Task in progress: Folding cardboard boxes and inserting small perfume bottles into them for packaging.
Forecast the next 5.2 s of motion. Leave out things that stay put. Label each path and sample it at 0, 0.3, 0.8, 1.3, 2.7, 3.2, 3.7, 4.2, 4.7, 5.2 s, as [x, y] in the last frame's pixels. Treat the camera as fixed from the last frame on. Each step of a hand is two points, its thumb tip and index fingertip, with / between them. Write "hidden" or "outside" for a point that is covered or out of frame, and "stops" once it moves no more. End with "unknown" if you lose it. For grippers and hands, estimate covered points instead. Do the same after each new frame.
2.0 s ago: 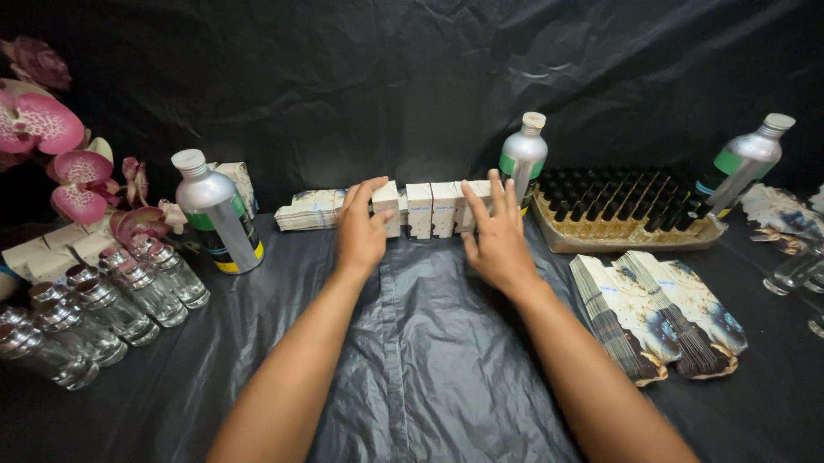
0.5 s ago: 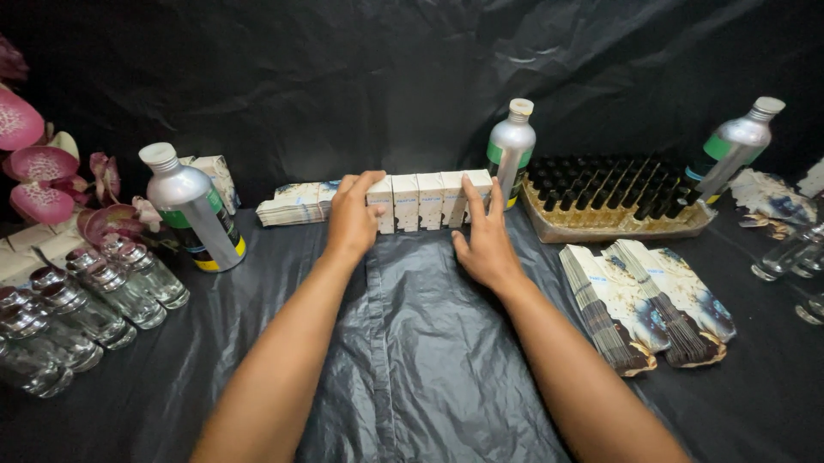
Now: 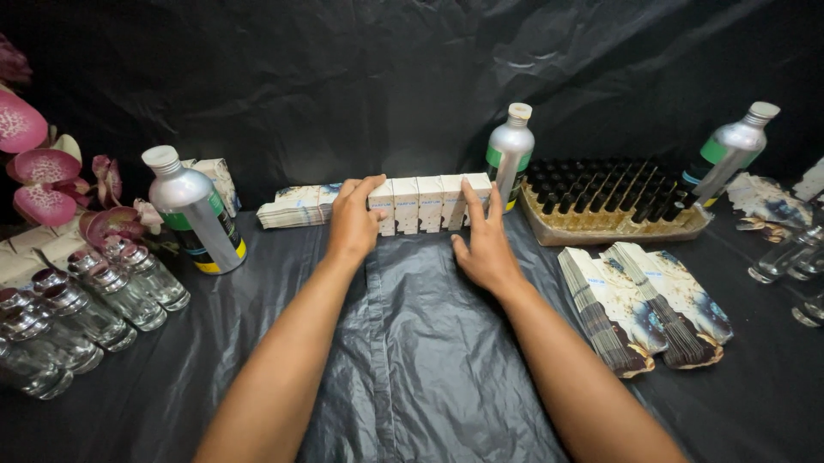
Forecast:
blue and cream marbled folding carton: [621, 300] [621, 300] [621, 300] [621, 300] [610, 291] [599, 278] [626, 249] [565, 205] [464, 231] [434, 235]
left hand: [386, 214]/[385, 181] [386, 214]/[382, 178] [389, 216]/[371, 171] [410, 195]/[397, 188] [578, 272]/[581, 270] [579, 279]/[583, 278] [587, 256]/[581, 265] [537, 213]/[541, 215] [447, 209]/[450, 192] [460, 240]/[449, 226]
right hand: [455, 239]/[464, 180] [456, 239]/[467, 177] [458, 238]/[481, 177] [469, 205]/[469, 184] [596, 288]/[599, 295] [602, 282]/[612, 286] [634, 260]/[643, 267] [553, 241]/[561, 246] [474, 221]/[469, 190] [441, 229]/[450, 191]

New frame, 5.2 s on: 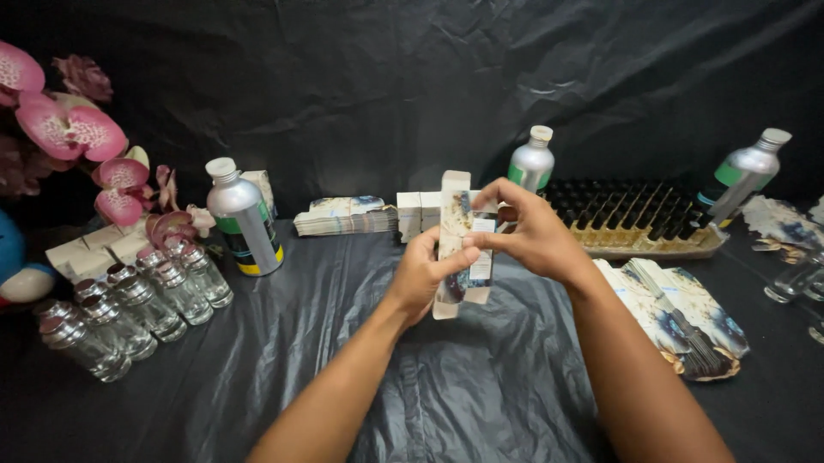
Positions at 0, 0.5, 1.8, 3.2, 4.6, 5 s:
blue and cream marbled folding carton: [462, 244] [451, 249] [433, 249] [428, 247] [443, 253] [434, 248]
left hand: [484, 251]/[473, 238] [476, 247]/[457, 241] [450, 227]/[444, 237] [441, 222]/[437, 225] [452, 233]/[442, 240] [437, 224]/[429, 237]
right hand: [466, 240]/[475, 205] [470, 211]/[473, 220] [461, 283]/[462, 278] [450, 273]/[459, 271] [466, 231]/[467, 236] [457, 275]/[454, 269]

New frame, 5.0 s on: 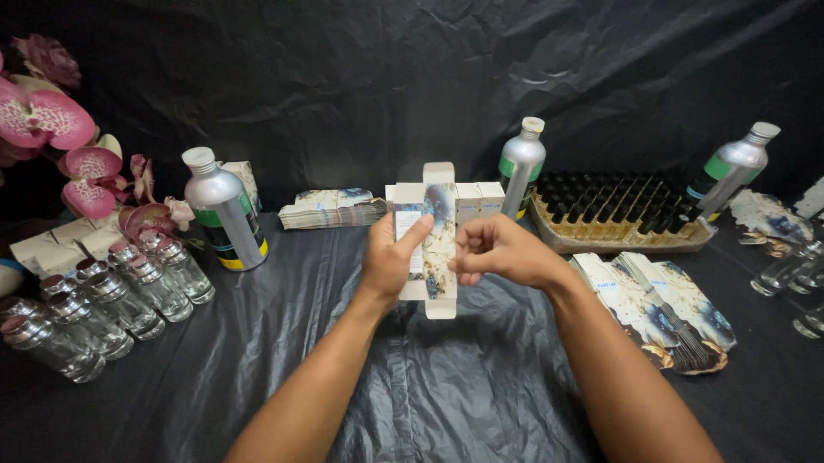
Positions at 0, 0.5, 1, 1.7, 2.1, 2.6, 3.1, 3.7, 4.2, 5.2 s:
blue and cream marbled folding carton: [430, 240] [436, 243] [442, 255] [436, 252] [433, 248] [440, 245] [448, 249] [469, 254] [477, 260] [483, 261]
left hand: [432, 216]/[424, 229] [444, 220]/[436, 232] [452, 233]/[440, 243] [445, 230]/[435, 243] [443, 226]/[433, 237] [452, 232]/[443, 221] [469, 247]/[446, 227] [491, 271]/[467, 235] [497, 281]/[472, 245] [506, 282]/[479, 244]
right hand: [453, 268]/[450, 262] [455, 241]/[456, 238] [464, 220]/[467, 220] [456, 235]/[457, 238] [451, 260]/[453, 254] [455, 246]/[452, 243] [465, 219]/[467, 219] [492, 174]/[479, 183] [477, 198]/[474, 191] [482, 205]/[478, 202]

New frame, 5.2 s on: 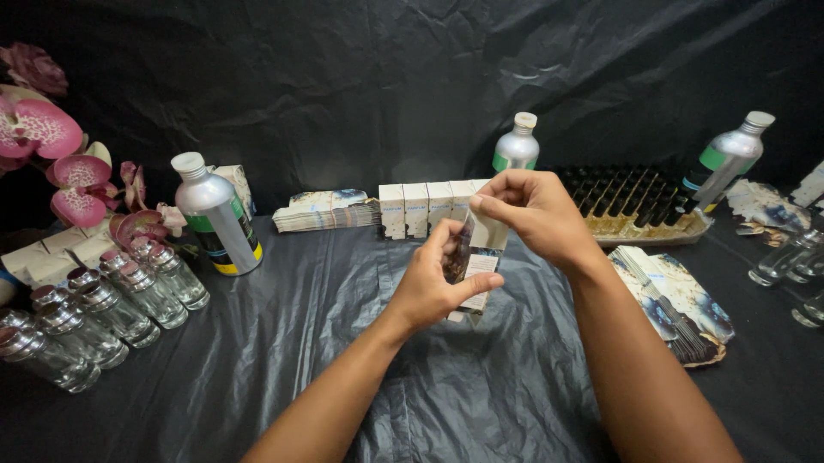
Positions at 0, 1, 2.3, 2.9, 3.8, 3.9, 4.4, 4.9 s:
left hand: [501, 280]/[473, 243] [501, 279]/[474, 241] [501, 278]/[473, 241] [501, 277]/[473, 239] [501, 277]/[474, 239] [502, 277]/[474, 238] [496, 275]/[470, 238] [482, 260]/[461, 204]
right hand: [475, 204]/[471, 200] [485, 205]/[475, 197] [487, 206]/[474, 198] [488, 207]/[474, 197] [476, 206]/[471, 197] [472, 204]/[470, 198] [476, 220]/[474, 185] [487, 181]/[495, 172]

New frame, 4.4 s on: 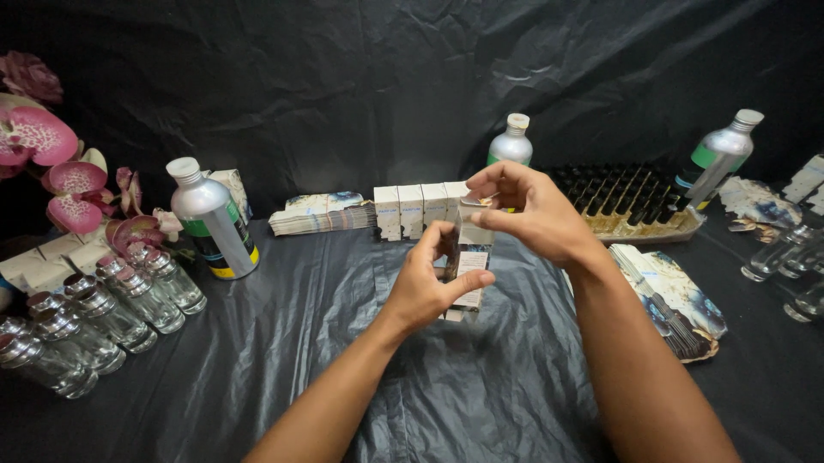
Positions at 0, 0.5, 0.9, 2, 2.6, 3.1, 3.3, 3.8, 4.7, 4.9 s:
blue and cream marbled folding carton: [470, 261] [468, 255] [455, 250] [458, 263] [457, 264] [456, 262] [443, 239] [469, 264] [497, 267] [509, 262]
left hand: [491, 276]/[465, 240] [477, 261]/[456, 205] [460, 247]/[436, 194] [463, 254]/[447, 223] [463, 253]/[438, 214] [453, 235]/[437, 213] [433, 221]/[401, 208] [466, 293]/[467, 248] [506, 286]/[488, 261] [523, 281]/[504, 251]
right hand: [471, 221]/[468, 187] [481, 183]/[489, 174] [469, 212]/[461, 201] [464, 212]/[459, 203] [461, 221]/[462, 215] [458, 231]/[463, 205] [467, 255]/[465, 215] [473, 262]/[470, 196] [498, 229]/[503, 217] [569, 199]/[574, 197]

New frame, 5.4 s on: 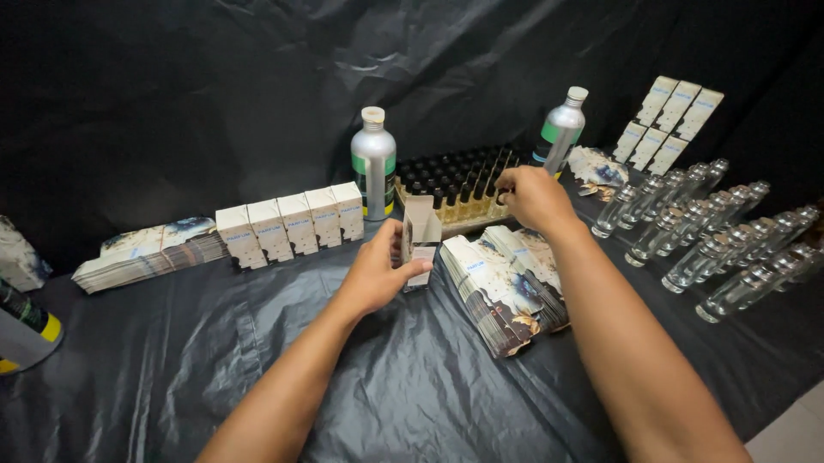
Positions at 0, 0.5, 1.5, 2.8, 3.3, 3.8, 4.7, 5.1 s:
blue and cream marbled folding carton: [420, 251] [417, 250] [324, 275] [310, 278] [311, 283] stops
small perfume bottle with black cap: [501, 203] [504, 197] [315, 239] hidden hidden hidden hidden hidden
left hand: [431, 264]/[411, 238] [429, 264]/[410, 238] [338, 290]/[315, 258] [331, 292]/[297, 246] [316, 287]/[290, 247] [321, 287]/[321, 256] [318, 292]/[320, 263] [319, 291]/[321, 263]
right hand: [506, 197]/[501, 188] [509, 199]/[505, 190] [324, 220]/[320, 203] [303, 233]/[311, 228] [322, 275]/[311, 254] [318, 210]/[321, 212] [308, 235]/[291, 228] [313, 235]/[294, 234]

